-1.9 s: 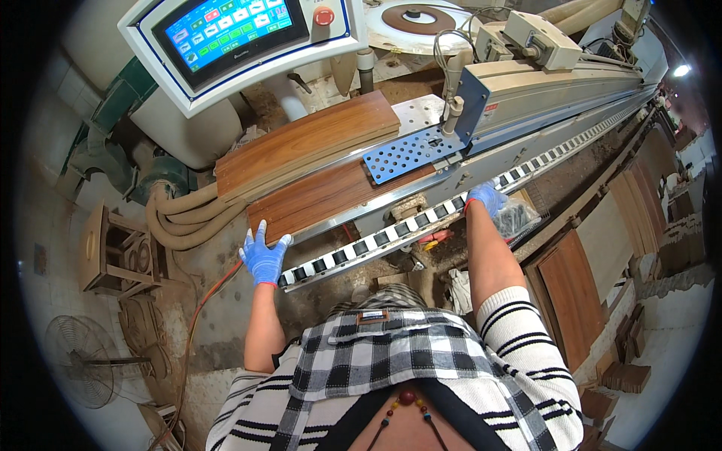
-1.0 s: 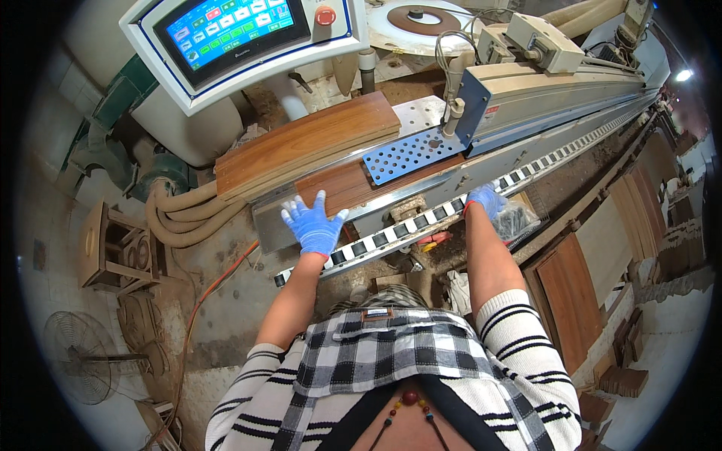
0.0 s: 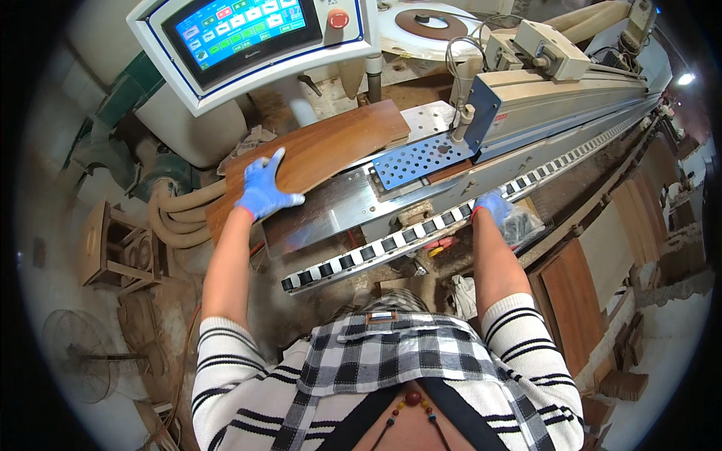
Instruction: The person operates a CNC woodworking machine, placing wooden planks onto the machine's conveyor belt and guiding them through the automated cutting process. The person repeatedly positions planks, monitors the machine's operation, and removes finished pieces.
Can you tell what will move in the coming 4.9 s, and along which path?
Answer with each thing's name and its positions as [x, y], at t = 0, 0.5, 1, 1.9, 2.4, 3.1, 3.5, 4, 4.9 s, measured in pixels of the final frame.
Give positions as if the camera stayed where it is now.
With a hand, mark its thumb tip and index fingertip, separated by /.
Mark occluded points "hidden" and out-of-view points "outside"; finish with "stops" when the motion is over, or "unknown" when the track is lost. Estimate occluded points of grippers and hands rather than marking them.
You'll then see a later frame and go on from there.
brown wooden plank: [302, 163] [305, 242] [341, 198] [341, 197] [342, 198] [347, 197] [363, 190] [398, 181] [454, 172]
brown wooden plank: [394, 120] [394, 120] [394, 120] [394, 120] [394, 120] [394, 120] [394, 120] [394, 120] [295, 174]
left hand: [300, 203]/[279, 151] [306, 277]/[288, 224] [352, 219]/[332, 190] [288, 243]/[262, 227] [288, 243]/[262, 227] [294, 240]/[269, 223] [315, 232]/[291, 213] [357, 204]/[329, 174] [293, 209]/[273, 158]

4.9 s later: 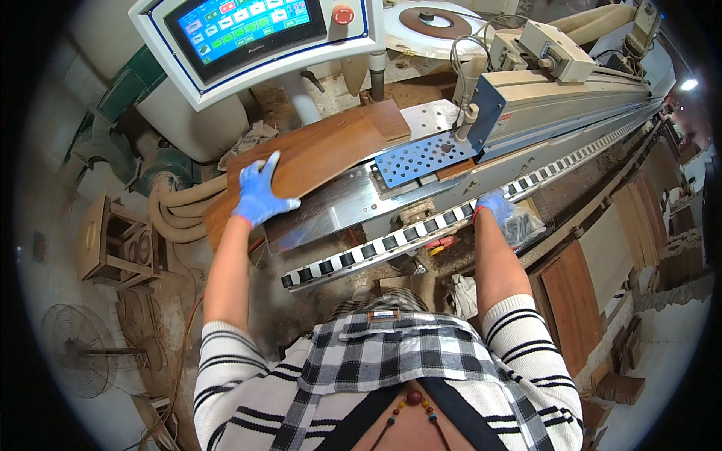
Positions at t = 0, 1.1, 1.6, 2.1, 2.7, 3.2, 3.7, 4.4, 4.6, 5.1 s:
brown wooden plank: [297, 170] [345, 196] [344, 194] [345, 195] [346, 197] [348, 196] [372, 192] [418, 175] stops
brown wooden plank: [390, 120] [390, 120] [390, 120] [390, 120] [390, 120] [390, 120] [390, 120] [318, 143] [318, 143] [293, 183]
left hand: [294, 205]/[274, 154] [350, 218]/[325, 187] [291, 239]/[264, 221] unknown

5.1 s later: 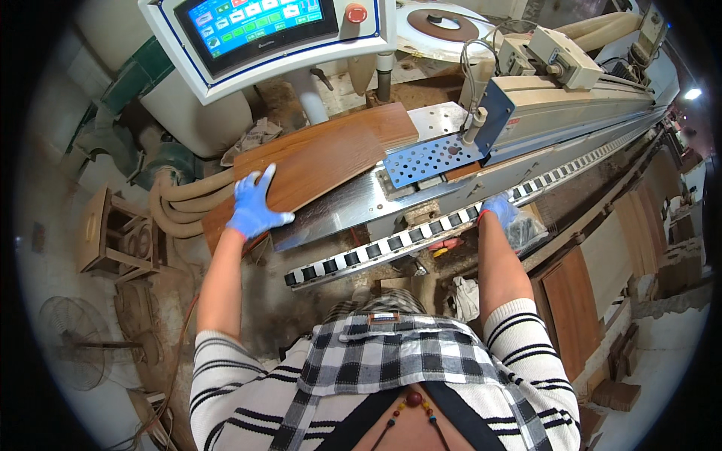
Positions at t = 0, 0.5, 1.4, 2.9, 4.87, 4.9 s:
brown wooden plank: [299, 180] [328, 219] [342, 195] [344, 198] [468, 169] [468, 169]
brown wooden plank: [388, 124] [388, 124] [388, 124] [388, 124] [286, 190] [283, 199]
left hand: [289, 220]/[271, 166] [326, 248]/[316, 206] [283, 241]/[260, 225] [281, 241]/[261, 225] [277, 234]/[258, 181] [277, 242]/[256, 189]

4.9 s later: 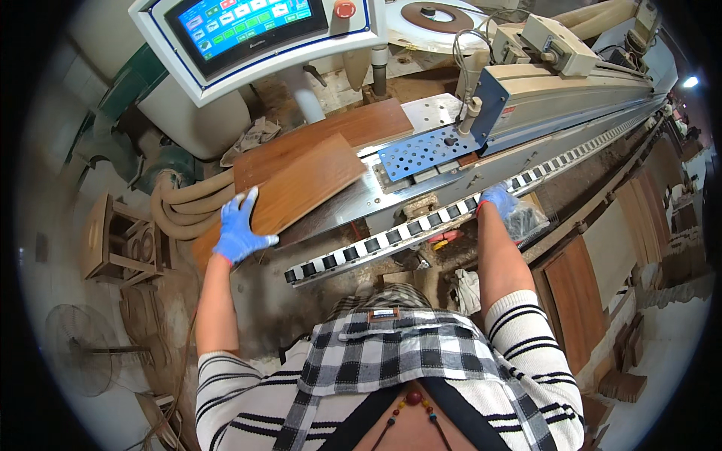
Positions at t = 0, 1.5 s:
brown wooden plank: [281, 196] [342, 190]
left hand: [276, 239]/[254, 187] [295, 233]/[265, 216]

